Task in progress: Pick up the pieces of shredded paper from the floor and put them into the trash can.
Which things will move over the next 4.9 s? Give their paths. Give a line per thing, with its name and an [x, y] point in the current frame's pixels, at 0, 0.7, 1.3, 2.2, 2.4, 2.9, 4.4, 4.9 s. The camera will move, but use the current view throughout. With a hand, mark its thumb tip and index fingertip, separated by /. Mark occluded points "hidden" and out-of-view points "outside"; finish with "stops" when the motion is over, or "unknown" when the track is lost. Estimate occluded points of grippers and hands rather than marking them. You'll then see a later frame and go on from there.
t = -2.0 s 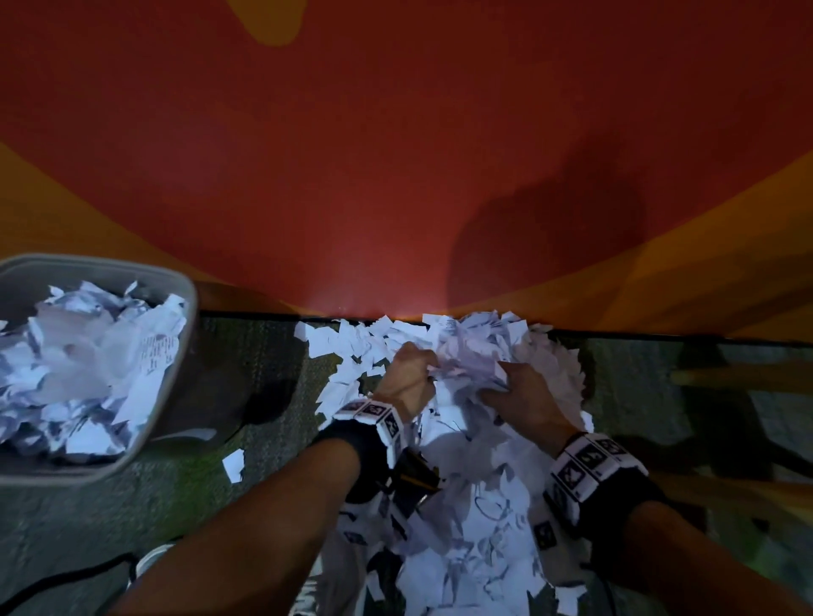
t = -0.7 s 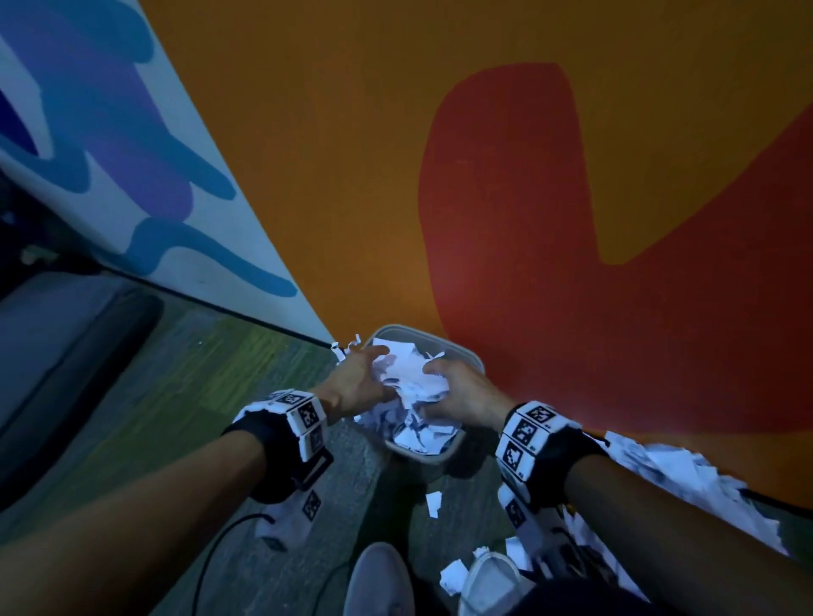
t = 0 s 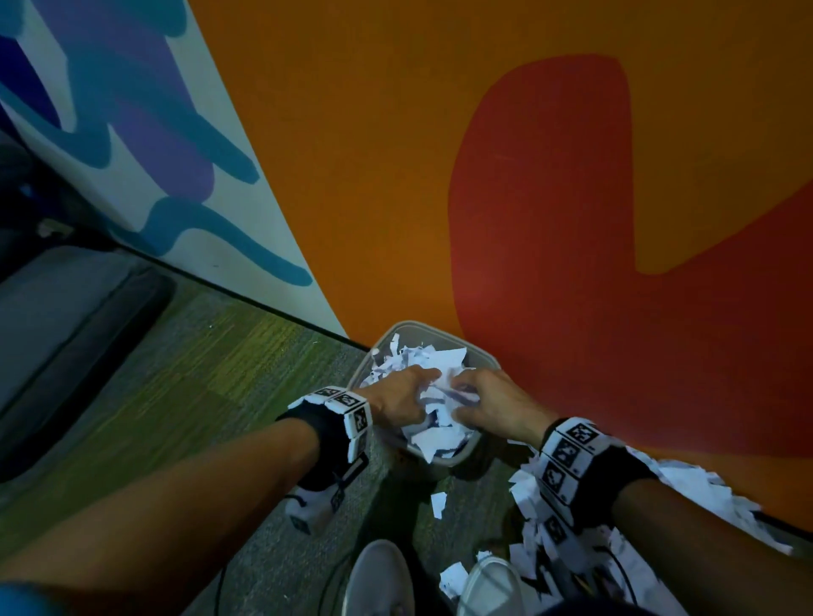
bunch of shredded white paper: [442, 391] [432, 386] [434, 390] [414, 382] [414, 382] [414, 382] hidden hidden
bunch of shredded white paper: hidden hidden hidden [684, 508] [684, 508] [675, 509] [446, 368] [424, 375]
left hand: [420, 414]/[434, 377] [422, 414]/[429, 364] [412, 418]/[430, 366] [631, 521]/[623, 478] [640, 571]/[658, 511] [624, 542]/[652, 515] [397, 366]/[401, 364] [410, 395]/[409, 396]
right hand: [450, 413]/[449, 385] [446, 418]/[452, 397] [455, 407]/[449, 374] [676, 552]/[680, 526] [676, 550]/[702, 518] [651, 553]/[669, 508] [469, 374]/[464, 351] [424, 386]/[440, 359]

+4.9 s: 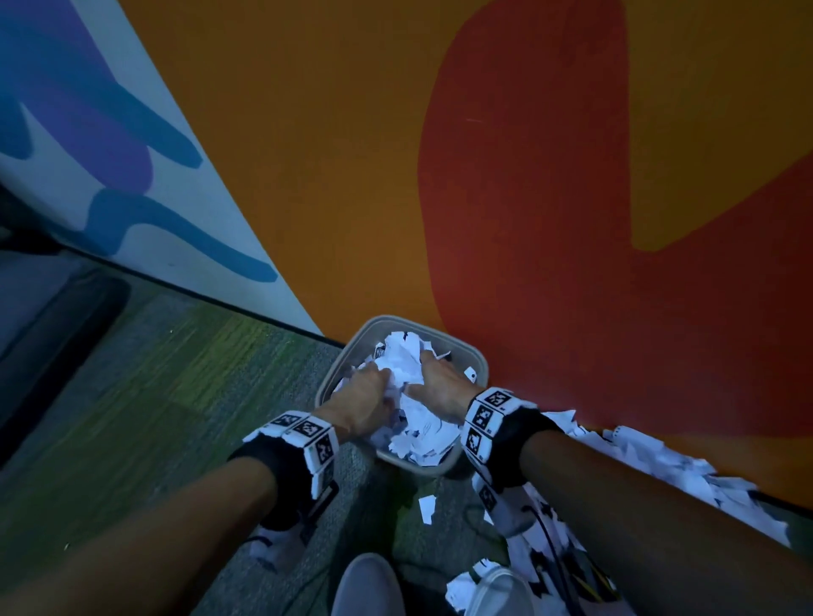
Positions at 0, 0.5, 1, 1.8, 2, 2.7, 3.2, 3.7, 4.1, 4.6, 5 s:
bunch of shredded white paper: [401, 375] [407, 357] [421, 385] [420, 385] [427, 389] [427, 389] [427, 389] [427, 389] [427, 389] hidden hidden
bunch of shredded white paper: hidden hidden hidden hidden hidden [652, 467] [592, 458] [590, 455] [610, 446] [542, 365] [411, 367]
left hand: [388, 398]/[387, 399] [401, 388]/[403, 355] [410, 429]/[412, 369] [397, 420]/[409, 361] [437, 393]/[443, 355] [615, 483]/[599, 436] [597, 490]/[580, 432] [559, 469]/[572, 446] [585, 432]/[583, 425] [505, 356]/[486, 367] [389, 378]/[384, 359]
right hand: [403, 386]/[420, 355] [400, 387]/[415, 337] [432, 431]/[436, 382] [441, 410]/[433, 350] [488, 409]/[475, 346] [693, 527]/[696, 494] [594, 489]/[615, 451] [600, 494]/[598, 470] [642, 472]/[647, 470] [580, 400]/[580, 394] [442, 398]/[434, 382]

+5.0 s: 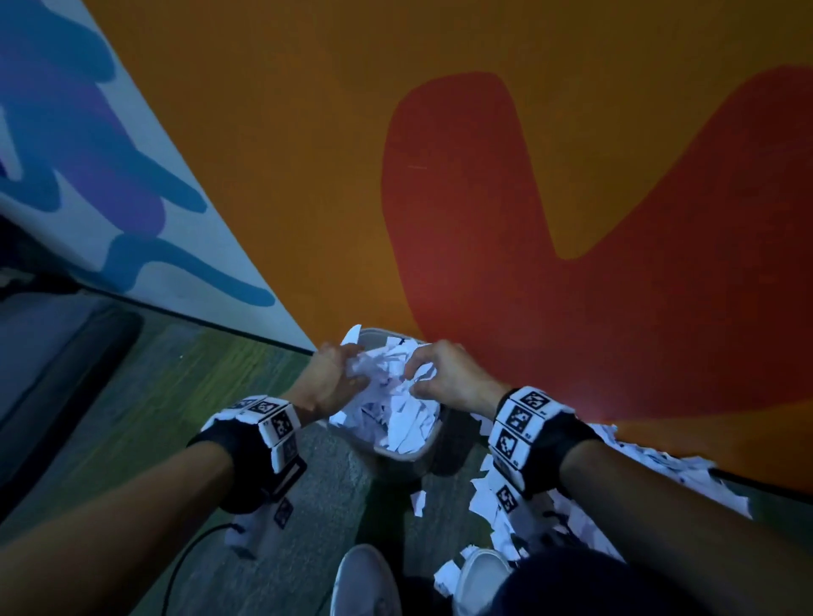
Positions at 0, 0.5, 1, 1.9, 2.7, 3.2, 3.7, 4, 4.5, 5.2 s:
bunch of shredded white paper: [387, 368] [386, 379] [399, 385] [399, 385] [399, 385] [399, 385] hidden hidden hidden hidden
bunch of shredded white paper: hidden hidden hidden [606, 468] [600, 460] [578, 398] [422, 354] [382, 367] [381, 375] [393, 399]
left hand: [368, 377]/[364, 363] [366, 409]/[366, 390] [384, 379]/[383, 350] [595, 488]/[585, 439] [579, 471]/[581, 457] [537, 397]/[534, 388] [386, 369]/[389, 362] [366, 400]/[369, 383] [369, 409]/[370, 349] [375, 420]/[383, 393]
right hand: [413, 392]/[406, 379] [408, 408]/[406, 381] [433, 392]/[429, 361] [624, 495]/[636, 467] [622, 480]/[623, 471] [612, 424]/[613, 416] [446, 369]/[448, 358] [387, 381]/[387, 359] [387, 399]/[395, 340] [406, 426]/[405, 400]

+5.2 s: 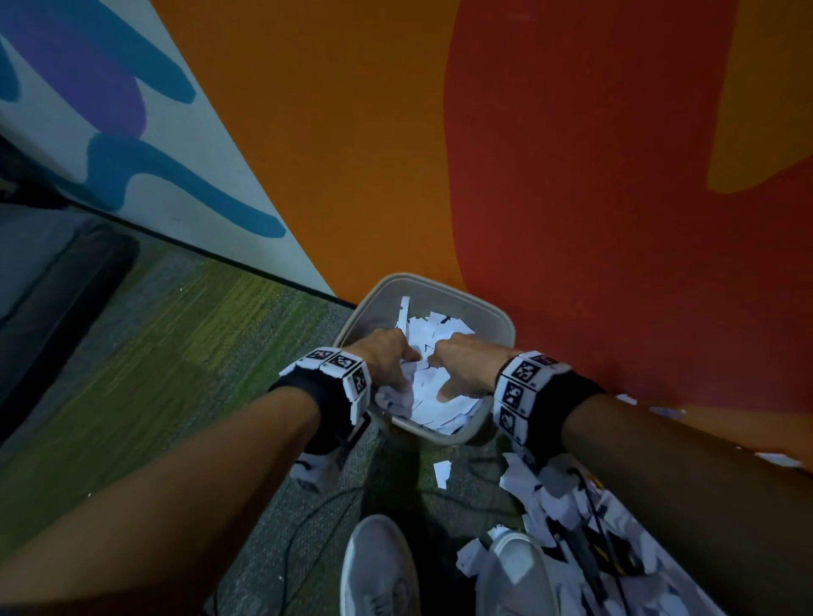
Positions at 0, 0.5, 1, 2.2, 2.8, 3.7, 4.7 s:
bunch of shredded white paper: hidden hidden hidden [677, 487] [689, 465] [610, 314] [437, 352]
left hand: [405, 386]/[413, 353] [404, 385]/[413, 355] [475, 336]/[481, 304] [650, 522]/[670, 490] [648, 444]/[652, 437] [578, 306]/[564, 291] [421, 378]/[426, 334]
right hand: [442, 396]/[441, 363] [434, 375]/[433, 334] [512, 362]/[502, 315] [678, 500]/[709, 466] [741, 491]/[741, 476] [666, 343]/[663, 320] [468, 344]/[458, 340]

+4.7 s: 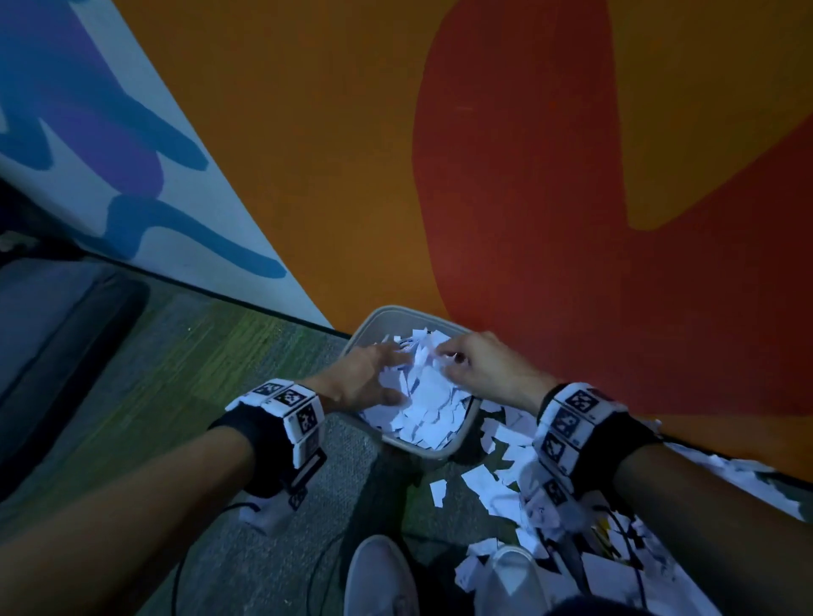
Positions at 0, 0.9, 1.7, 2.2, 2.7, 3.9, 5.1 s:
bunch of shredded white paper: hidden [608, 450] [579, 432] [575, 434] [606, 381] [424, 356] [422, 385]
left hand: [408, 398]/[412, 359] [582, 404]/[579, 362] [578, 436]/[519, 390] [556, 442]/[555, 431] [580, 388]/[588, 389] [404, 346]/[411, 309] [412, 406]/[405, 389]
right hand: [448, 366]/[440, 363] [624, 410]/[621, 409] [596, 450]/[622, 438] [590, 457]/[593, 429] [624, 409]/[627, 378] [426, 384]/[426, 321] [434, 384]/[427, 371]

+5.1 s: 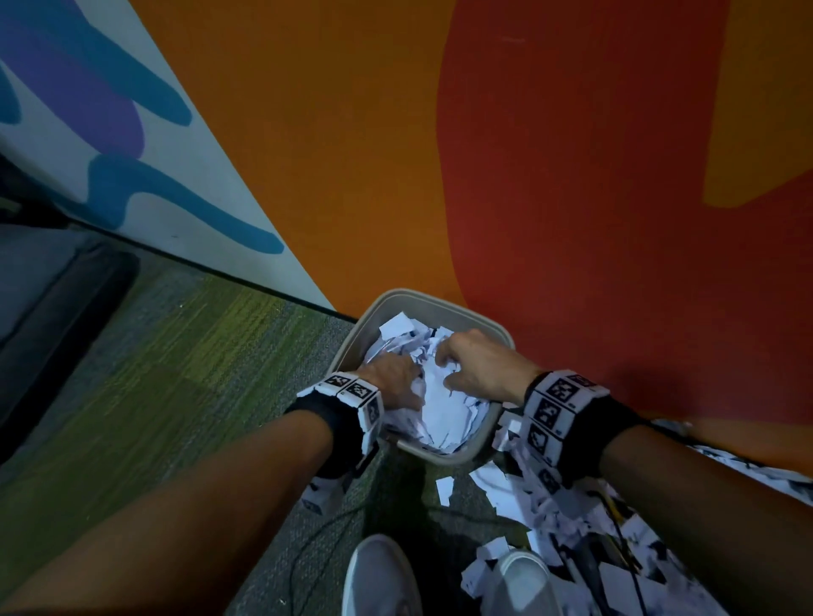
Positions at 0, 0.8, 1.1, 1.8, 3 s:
left hand: [421, 401]/[414, 381] [520, 393]/[520, 403] [582, 491]/[585, 470] [453, 506]/[463, 476] [488, 484]/[494, 478]
right hand: [448, 379]/[440, 363] [557, 399]/[548, 387] [571, 429]/[565, 417] [499, 441]/[520, 387] [530, 450]/[527, 454]

